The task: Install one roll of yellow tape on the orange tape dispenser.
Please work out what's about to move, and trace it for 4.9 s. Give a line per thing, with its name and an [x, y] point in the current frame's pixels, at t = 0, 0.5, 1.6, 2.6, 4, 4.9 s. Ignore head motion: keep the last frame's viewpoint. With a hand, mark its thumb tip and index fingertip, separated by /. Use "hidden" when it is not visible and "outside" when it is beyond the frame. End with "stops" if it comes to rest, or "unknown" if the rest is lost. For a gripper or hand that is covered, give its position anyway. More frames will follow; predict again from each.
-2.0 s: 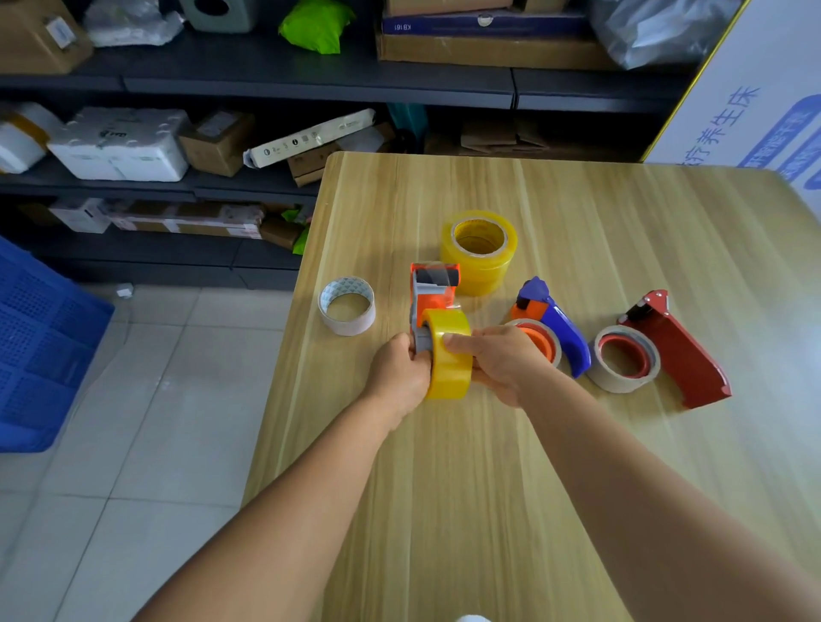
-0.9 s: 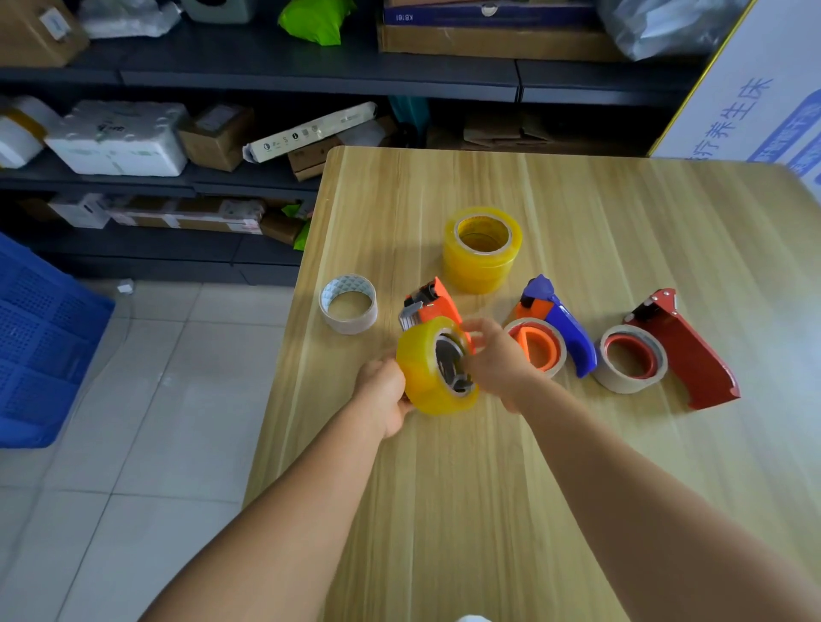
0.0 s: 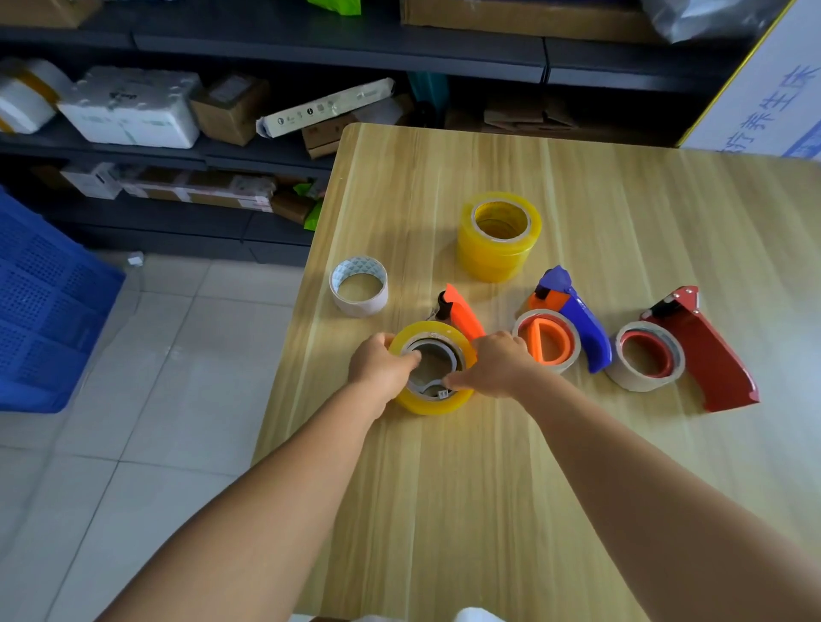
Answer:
yellow tape roll: [432, 367] [437, 368] [487, 308] [530, 278] [533, 277] [524, 278]
orange and grey tape dispenser: [455, 326] [460, 323] [454, 347] stops
left hand: [418, 347]/[393, 335] [438, 387]/[400, 327] [504, 335]/[477, 300] [464, 242]/[462, 241] [440, 258]/[457, 226] [473, 235]/[471, 213]
right hand: [442, 377]/[478, 366] [452, 356]/[483, 355] [466, 294]/[490, 271] [514, 300]/[523, 246] [536, 285]/[541, 231] [512, 261]/[526, 215]

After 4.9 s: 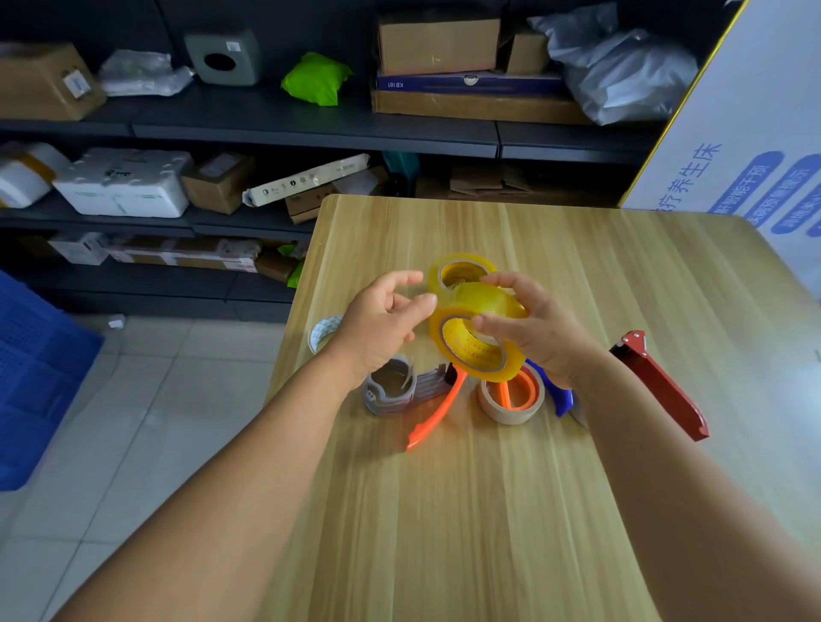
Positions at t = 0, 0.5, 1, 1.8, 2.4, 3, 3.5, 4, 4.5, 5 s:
yellow tape roll: [480, 332] [464, 357] [468, 391] [453, 388] [440, 375] [386, 355] [383, 355] [402, 322] [440, 334] [455, 324]
left hand: [431, 297]/[429, 277] [432, 319]/[428, 324] [433, 336]/[438, 328] [384, 352]/[386, 353] [404, 342]/[389, 326] [360, 346]/[352, 354] [359, 345]/[348, 367] [373, 323]/[354, 336] [353, 332]/[343, 295] [373, 318]/[362, 327]
right hand: [468, 318]/[478, 277] [451, 358]/[453, 294] [465, 357]/[454, 332] [446, 345]/[446, 335] [444, 322]/[440, 326] [420, 325]/[425, 314] [378, 393]/[396, 328] [391, 360]/[393, 331] [427, 329]/[440, 309] [441, 320]/[462, 284]

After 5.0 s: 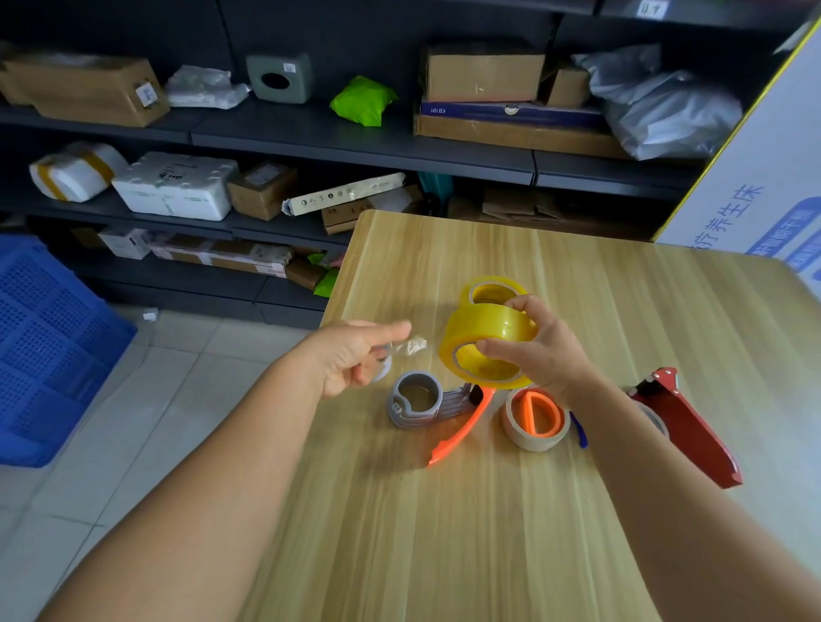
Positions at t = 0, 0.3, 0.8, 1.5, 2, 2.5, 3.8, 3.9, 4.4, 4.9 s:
yellow tape roll: [489, 345] [491, 341] [465, 360] [423, 385] [412, 393] [414, 400] [402, 409] [408, 406] [423, 406] [428, 429]
orange and grey tape dispenser: [446, 408] [446, 408] [446, 408] [446, 408] [446, 408] [446, 408] [446, 408] [446, 408] [462, 410] [474, 434]
left hand: [410, 332]/[397, 341] [382, 369]/[396, 353] [404, 339]/[384, 349] [395, 365]/[371, 379] [390, 378]/[380, 392] [392, 379]/[382, 397] [388, 378]/[386, 390] [398, 391]/[390, 405] [406, 401]/[403, 398] [405, 424]/[402, 421]
right hand: [477, 340]/[499, 307] [484, 322]/[503, 298] [479, 316]/[482, 337] [436, 341]/[454, 344] [424, 352]/[444, 365] [424, 360]/[441, 371] [378, 403]/[414, 355] [393, 396]/[427, 352] [427, 453]/[471, 388] [501, 429]/[502, 386]

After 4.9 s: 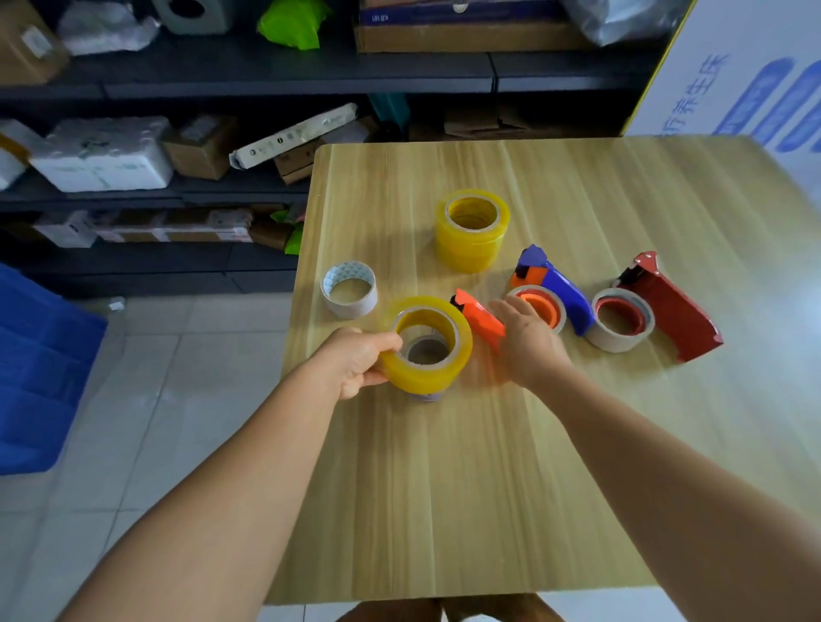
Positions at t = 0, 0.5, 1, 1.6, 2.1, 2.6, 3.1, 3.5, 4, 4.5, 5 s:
yellow tape roll: [425, 345] [435, 363] [438, 371] [430, 366] [429, 372] [441, 358] [461, 355] [485, 351] [489, 348] [478, 346] [492, 358]
orange and grey tape dispenser: [471, 332] [494, 316] [491, 308] [472, 312] [467, 302] [466, 295] [470, 307] [490, 308] [499, 307] [492, 294] [475, 318]
left hand: [401, 344]/[398, 343] [415, 368]/[408, 356] [414, 379]/[411, 365] [410, 364]/[407, 362] [421, 371]/[396, 349] [415, 387]/[409, 349] [406, 390]/[415, 374] [421, 376]/[418, 346] [455, 359]/[456, 363] [431, 287]/[446, 292] [444, 333]/[450, 294]
right hand: [496, 333]/[492, 294] [461, 355]/[455, 306] [464, 366]/[447, 314] [459, 355]/[445, 310] [439, 380]/[443, 316] [436, 399]/[435, 323] [455, 392]/[456, 366] [501, 385]/[483, 361] [498, 384]/[482, 358] [471, 367]/[478, 336] [472, 356]/[481, 324]

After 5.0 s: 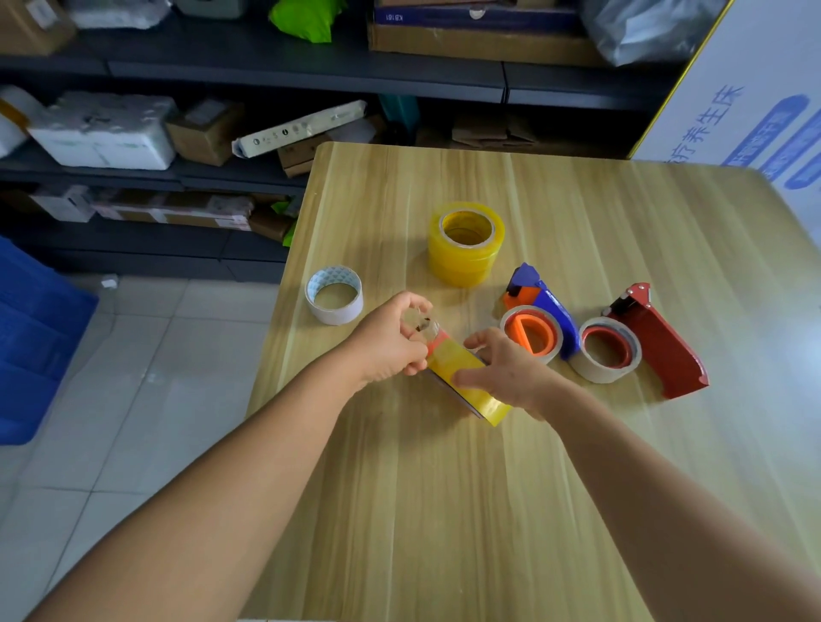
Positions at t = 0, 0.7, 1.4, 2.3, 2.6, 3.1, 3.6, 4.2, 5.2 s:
orange and grey tape dispenser: [441, 354] [438, 366] [438, 377] [436, 377] [436, 373] [438, 379] [432, 376] [431, 370] [432, 332]
left hand: [421, 353]/[433, 312] [402, 293]/[411, 288] [402, 286]/[418, 290] [393, 286]/[410, 254] [388, 297]/[381, 273] [445, 304]/[444, 304] [432, 302]/[422, 321] [434, 314]/[418, 326] [470, 252]/[438, 268]
right hand: [449, 378]/[463, 344] [450, 371]/[456, 347] [449, 367]/[456, 351] [445, 342]/[445, 347] [452, 339]/[447, 333] [452, 350]/[434, 302] [445, 338]/[452, 336] [452, 356]/[456, 359] [437, 361]/[457, 359]

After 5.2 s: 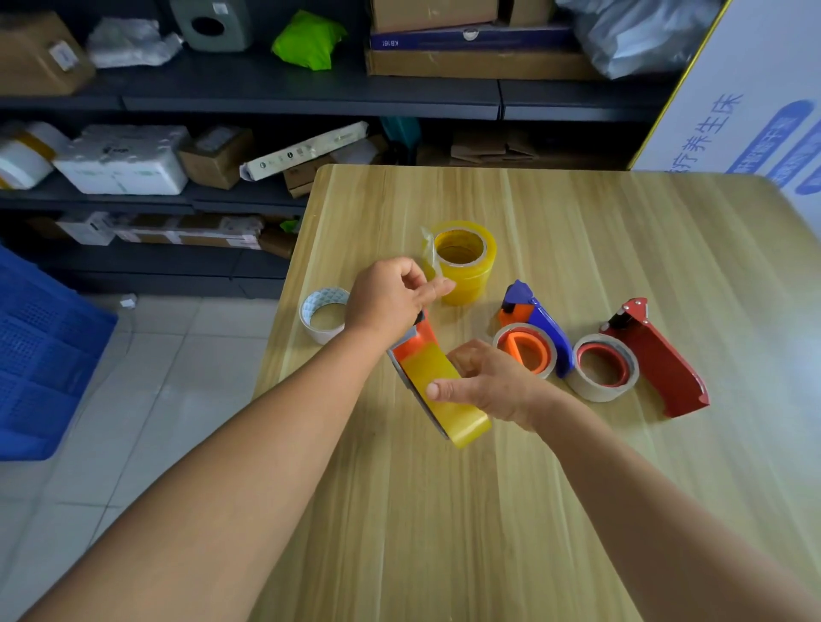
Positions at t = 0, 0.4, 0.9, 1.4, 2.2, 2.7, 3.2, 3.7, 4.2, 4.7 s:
yellow tape roll: [445, 394] [454, 382] [444, 383] [451, 387] [456, 345] [489, 332] [476, 327] [471, 329] [475, 326] [468, 362]
orange and grey tape dispenser: [414, 355] [423, 337] [409, 337] [412, 341] [432, 330] [442, 320] [429, 304] [418, 310] [425, 302] [438, 316]
left hand: [453, 275]/[422, 290] [420, 248]/[408, 272] [415, 254]/[391, 255] [413, 246]/[390, 290] [397, 235]/[410, 272] [330, 223]/[348, 247] [379, 263]/[383, 268] [331, 272]/[388, 278] [397, 246]/[422, 250] [437, 264]/[437, 278]
right hand: [413, 387]/[444, 381] [434, 373]/[438, 361] [419, 376]/[427, 369] [427, 381]/[435, 367] [425, 359]/[461, 317] [461, 338]/[481, 296] [441, 329]/[465, 283] [430, 334]/[456, 287] [436, 328]/[460, 280] [426, 354]/[441, 313]

